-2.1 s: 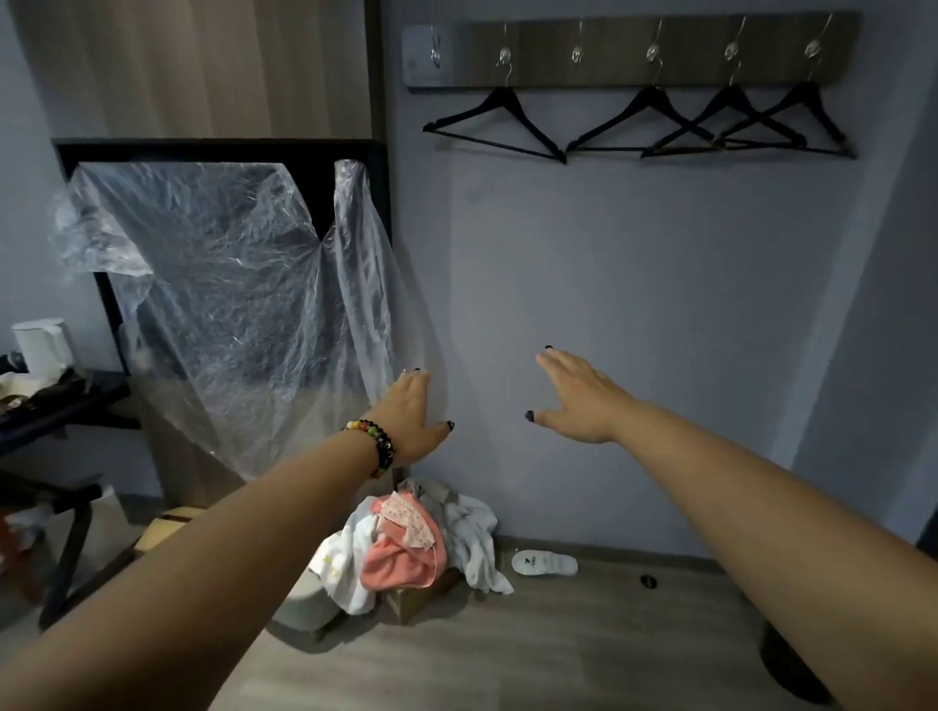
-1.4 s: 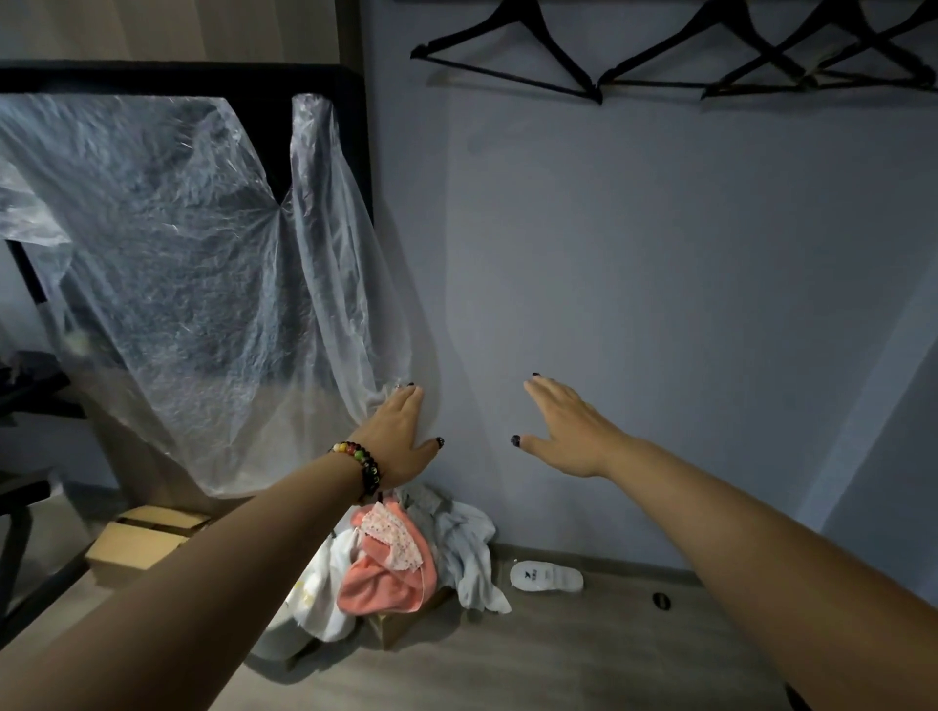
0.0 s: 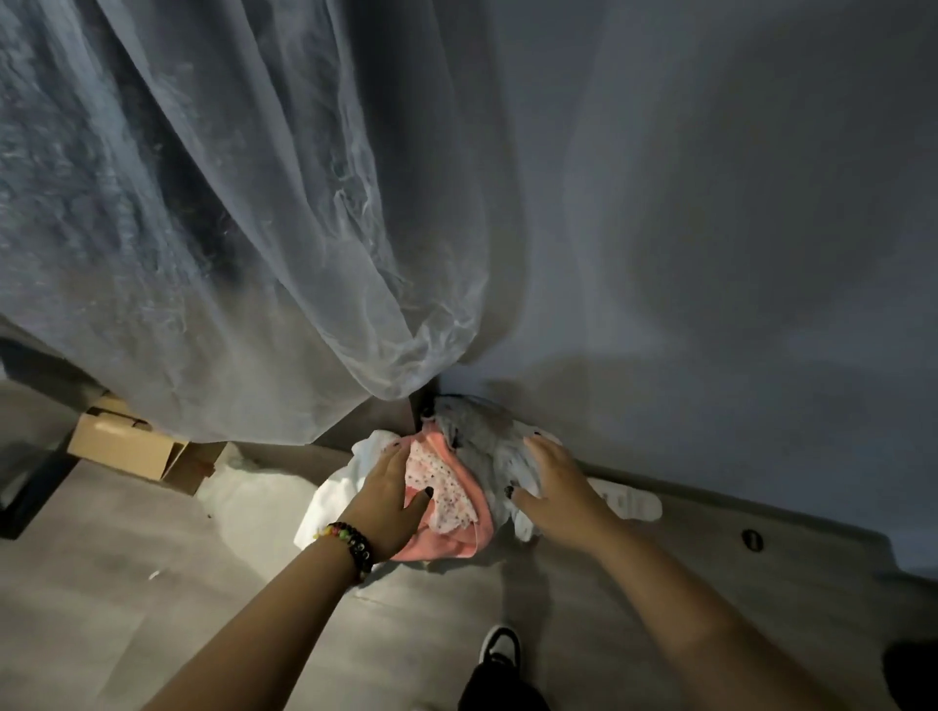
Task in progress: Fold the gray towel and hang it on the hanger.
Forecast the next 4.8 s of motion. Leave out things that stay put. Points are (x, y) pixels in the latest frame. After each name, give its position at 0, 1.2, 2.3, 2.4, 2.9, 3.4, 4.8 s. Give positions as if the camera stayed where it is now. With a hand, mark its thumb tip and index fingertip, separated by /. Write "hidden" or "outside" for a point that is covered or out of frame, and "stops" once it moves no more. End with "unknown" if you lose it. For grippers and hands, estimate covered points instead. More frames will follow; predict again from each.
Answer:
gray fluffy towel: (466, 421) (475, 421) (449, 424) (449, 433) (461, 442) (416, 459) (499, 488)
gray textured towel: hidden hidden hidden hidden hidden (474, 446) (573, 404)
left hand: (428, 482)/(409, 435) (471, 441)/(473, 423) (421, 426)/(433, 418) (421, 434)/(441, 430) (458, 465)/(458, 466) (437, 472)/(415, 453) (519, 407)/(526, 403)
right hand: (508, 485)/(526, 431) (496, 463)/(507, 444) (495, 417)/(498, 423) (490, 418)/(498, 420) (474, 428)/(471, 424) (482, 457)/(480, 462) (597, 360)/(587, 353)

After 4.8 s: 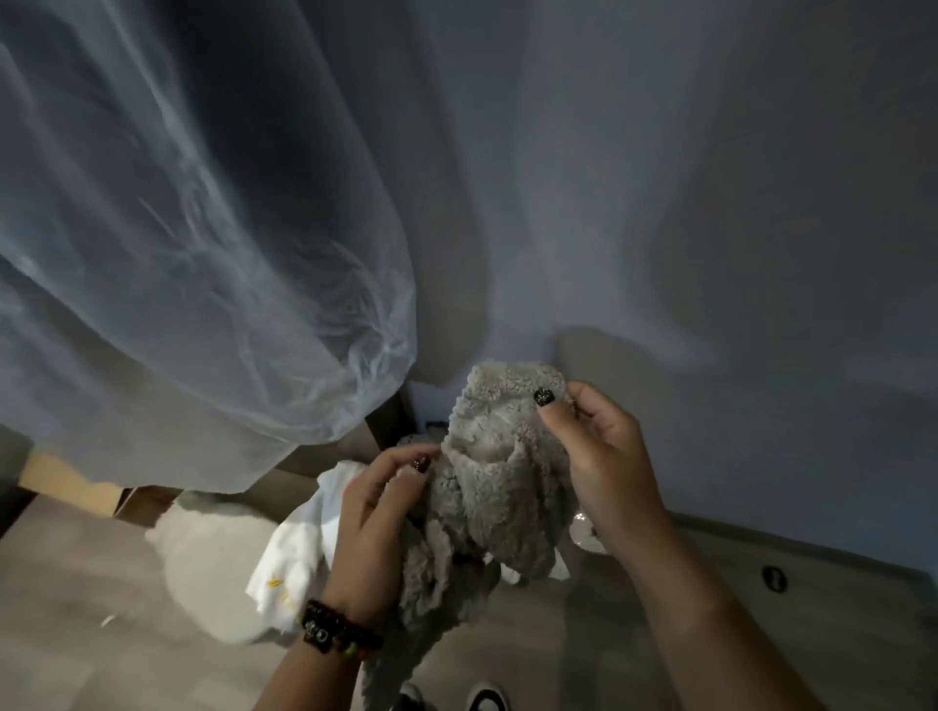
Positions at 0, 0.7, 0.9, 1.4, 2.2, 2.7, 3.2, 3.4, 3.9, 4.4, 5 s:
gray fluffy towel: (425, 564) hidden hidden hidden hidden outside outside outside outside hidden hidden
gray textured towel: (506, 462) hidden hidden hidden hidden hidden outside outside outside hidden hidden

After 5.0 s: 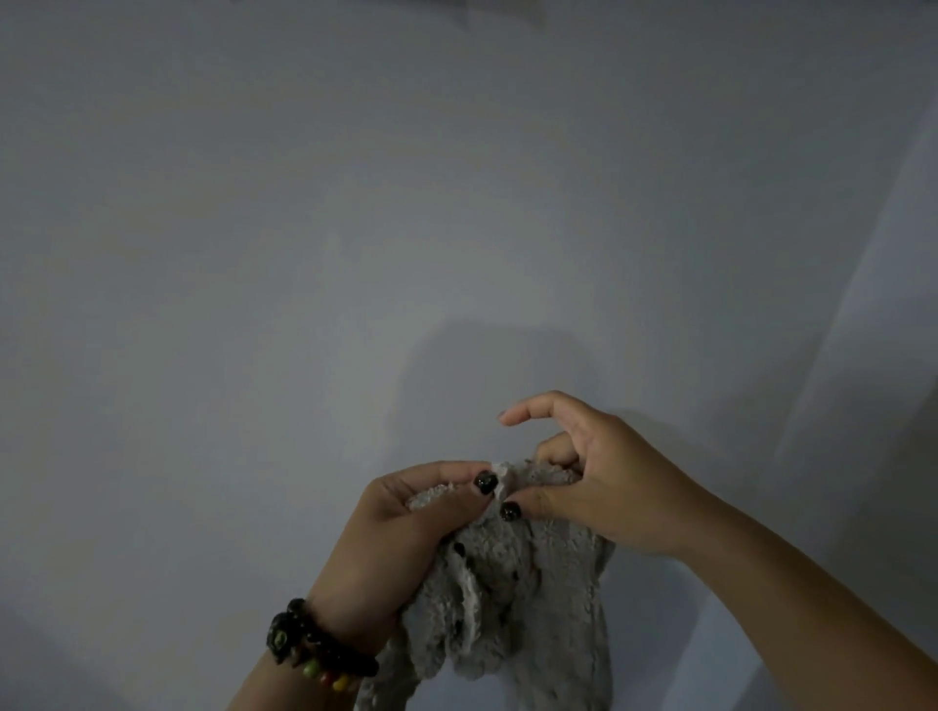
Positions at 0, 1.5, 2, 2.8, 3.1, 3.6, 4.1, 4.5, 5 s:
gray fluffy towel: (454, 594) (440, 544) (492, 505) (527, 489) (559, 441) (731, 231) (575, 77) (598, 63) (609, 19)
gray textured towel: (557, 586) (581, 532) (615, 546) (679, 494) (693, 403) (898, 210) (894, 28) outside (825, 55)
left hand: (488, 493)/(507, 483) (470, 481)/(514, 489) (534, 430)/(532, 428) (587, 394)/(593, 381) (636, 336)/(643, 345) (829, 53)/(819, 46) outside outside outside
right hand: (496, 496)/(497, 422) (601, 453)/(601, 427) (652, 444)/(681, 444) (710, 399)/(722, 372) (754, 330)/(762, 323) (808, 235)/(933, 120) (865, 28)/outside outside outside

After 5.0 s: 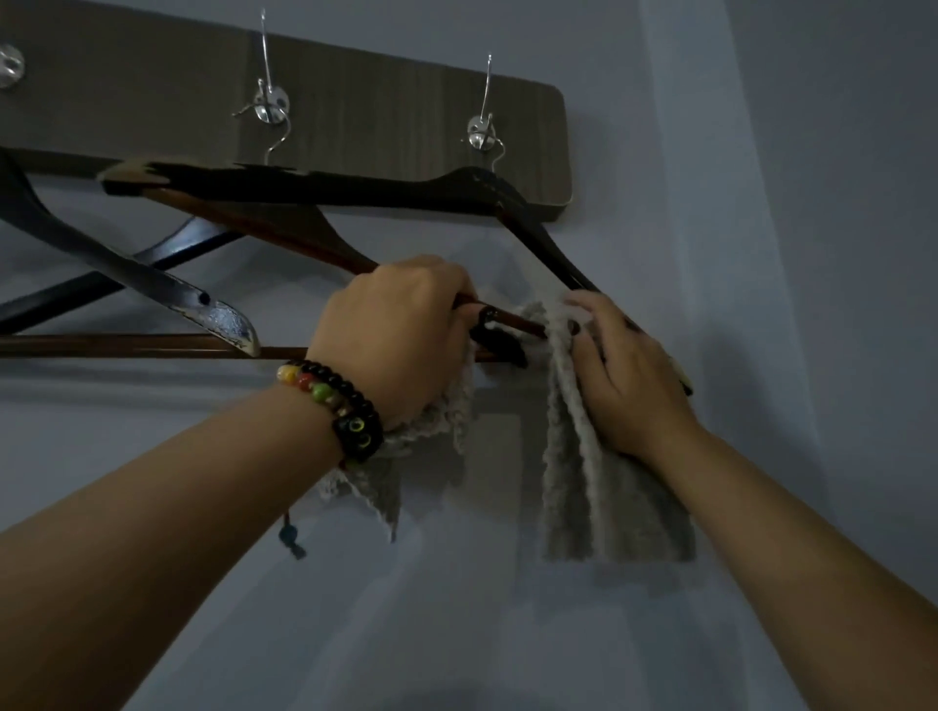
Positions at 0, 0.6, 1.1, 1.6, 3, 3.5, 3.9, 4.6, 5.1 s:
gray fluffy towel: (399, 447) (472, 531) (477, 609) (468, 610) (500, 548) (504, 558) (489, 572) outside outside
gray textured towel: (601, 454) (655, 448) (582, 426) (581, 412) (590, 415) (586, 417) (568, 435) (595, 470) (595, 470)
dark wooden hanger: (447, 235) (456, 236) (451, 248) (452, 250) (458, 253) (456, 243) (449, 248) (513, 326) hidden
left hand: (479, 292)/(471, 298) (540, 378)/(518, 349) (526, 434)/(533, 452) (520, 451)/(531, 443) (545, 390)/(544, 409) (533, 374)/(539, 399) (512, 400)/(505, 419) (449, 635)/(469, 664) outside
right hand: (576, 325)/(554, 301) (559, 274)/(627, 334) (590, 338)/(594, 330) (675, 402)/(658, 381) (640, 344)/(644, 354) (633, 339)/(621, 333) (528, 347)/(542, 380) outside/(598, 686) outside

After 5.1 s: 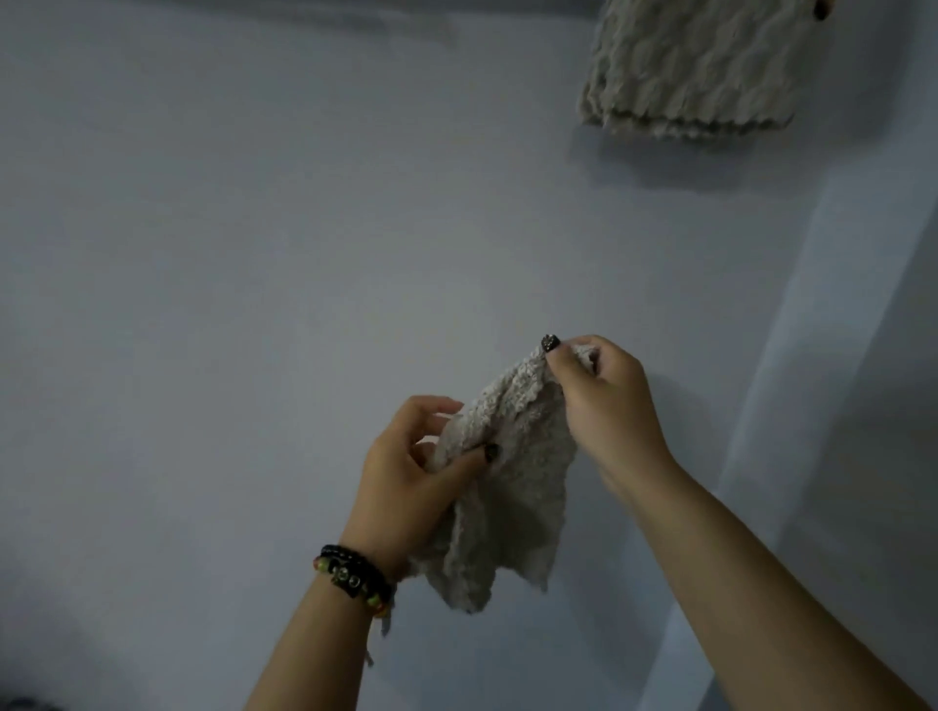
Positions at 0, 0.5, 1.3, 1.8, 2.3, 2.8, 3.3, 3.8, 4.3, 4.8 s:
gray fluffy towel: (501, 476) (352, 595) outside outside outside outside outside outside outside outside
left hand: (489, 448)/(469, 413) (264, 568)/(277, 525) (250, 682)/(297, 670) (309, 647)/(300, 615) (336, 626)/(353, 655) (360, 620)/(354, 646) (341, 616)/(366, 615) (310, 624)/(344, 608) (358, 648)/(371, 625) (349, 623)/(358, 612)
right hand: (557, 341)/(553, 365) (427, 439)/(433, 463) (445, 631)/(462, 616) (530, 630)/(574, 708) (617, 656)/outside (496, 667)/(473, 668) (376, 618)/(373, 610) (351, 603)/(369, 582) (400, 588)/(409, 616) (441, 638)/(454, 623)

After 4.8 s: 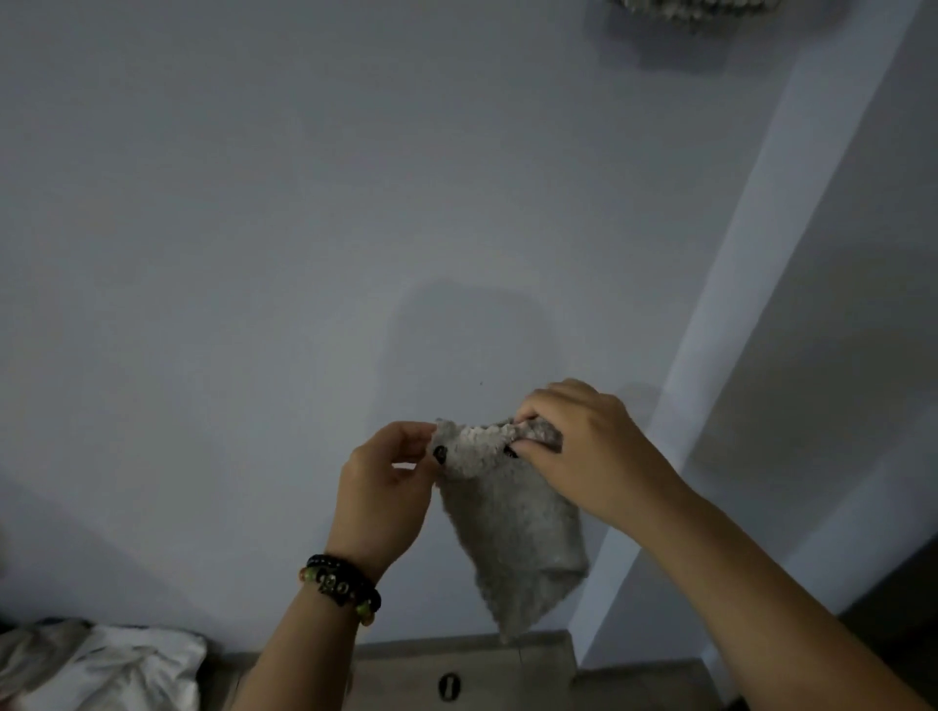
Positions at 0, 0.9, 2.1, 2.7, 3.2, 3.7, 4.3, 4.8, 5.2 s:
gray fluffy towel: (510, 513) (516, 487) (625, 424) (518, 366) (438, 158) outside outside hidden hidden
left hand: (434, 449)/(443, 437) (459, 399)/(461, 385) (604, 275)/(599, 284) (573, 220)/(557, 216) (413, 82)/(412, 83) outside outside outside outside
right hand: (515, 443)/(525, 430) (580, 413)/(593, 389) (654, 555)/(641, 547) (548, 278)/(537, 276) (474, 143)/(474, 94) outside outside unknown

